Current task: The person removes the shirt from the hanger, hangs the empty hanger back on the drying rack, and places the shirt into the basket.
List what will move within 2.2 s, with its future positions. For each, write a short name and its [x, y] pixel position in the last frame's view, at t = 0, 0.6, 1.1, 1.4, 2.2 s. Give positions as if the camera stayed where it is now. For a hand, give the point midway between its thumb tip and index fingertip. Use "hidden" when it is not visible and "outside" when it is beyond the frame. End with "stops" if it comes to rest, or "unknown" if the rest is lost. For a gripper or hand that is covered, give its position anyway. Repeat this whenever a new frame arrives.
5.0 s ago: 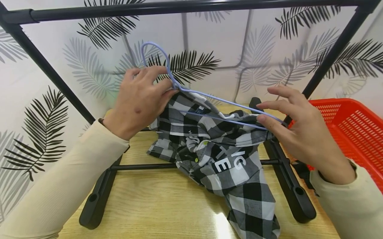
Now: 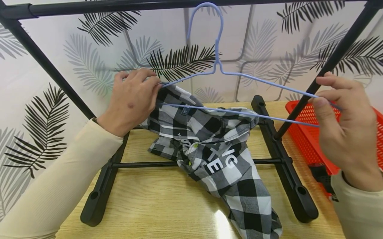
light blue wire hanger: [218, 77] [227, 77] [230, 77] [230, 77] [231, 62]
left hand: [163, 86] [157, 89] [153, 91] [150, 93] [146, 90]
right hand: [307, 100] [317, 101] [319, 102] [319, 102] [313, 95]

